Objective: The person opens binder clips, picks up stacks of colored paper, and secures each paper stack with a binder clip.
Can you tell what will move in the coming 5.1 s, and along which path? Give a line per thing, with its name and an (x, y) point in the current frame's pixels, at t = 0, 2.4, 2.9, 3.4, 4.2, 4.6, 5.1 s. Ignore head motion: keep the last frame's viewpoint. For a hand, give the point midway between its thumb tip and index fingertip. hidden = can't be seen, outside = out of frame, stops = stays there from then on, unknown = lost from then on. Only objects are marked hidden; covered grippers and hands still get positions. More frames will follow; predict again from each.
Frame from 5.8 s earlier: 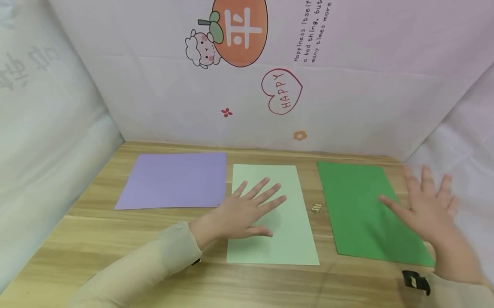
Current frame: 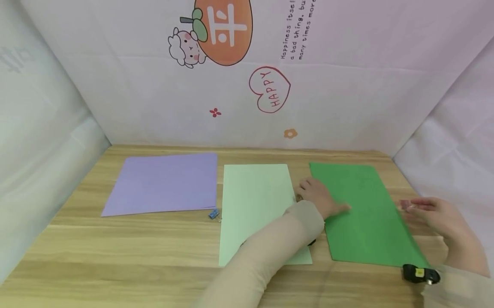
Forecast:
dark green paper stack: (357, 210) (359, 218) (362, 216) (353, 208) (333, 186) (315, 170) (288, 161)
pink binder clip: (406, 205) hidden (417, 203) (411, 199) (398, 178) (387, 164) (358, 156)
left hand: (336, 199) (329, 198) (332, 194) (324, 191) (299, 176) (278, 168) (244, 167)

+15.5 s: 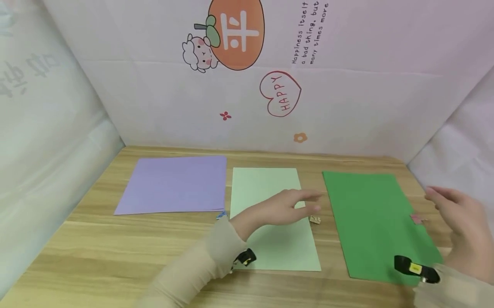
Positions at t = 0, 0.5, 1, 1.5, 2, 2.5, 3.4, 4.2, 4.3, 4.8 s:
pale yellow binder clip: (315, 220) (315, 220) (315, 220) (316, 220) (318, 221) (314, 200) (317, 197) (320, 192) (320, 192) (319, 197)
left hand: (327, 201) (294, 222) unknown
right hand: (431, 184) (373, 182) (322, 211) (316, 223) (324, 216) (324, 197) (318, 196) (318, 194) (319, 195) (322, 201)

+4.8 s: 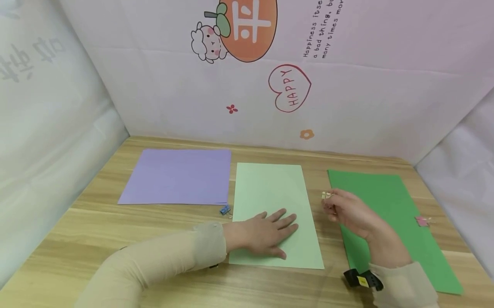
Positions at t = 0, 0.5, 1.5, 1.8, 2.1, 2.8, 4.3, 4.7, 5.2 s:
pale green paper stack: (273, 212) (273, 212) (273, 212) (273, 212) (273, 212) (273, 212) (276, 218) (278, 221) (283, 217)
pale yellow binder clip: (326, 195) (322, 188) (326, 190) (325, 188) (324, 184) (314, 189) (318, 189) (322, 184) (328, 182)
right hand: (328, 200) (322, 195) (326, 191) (324, 191) (327, 190) (321, 197) (326, 193) (329, 190) (335, 186)

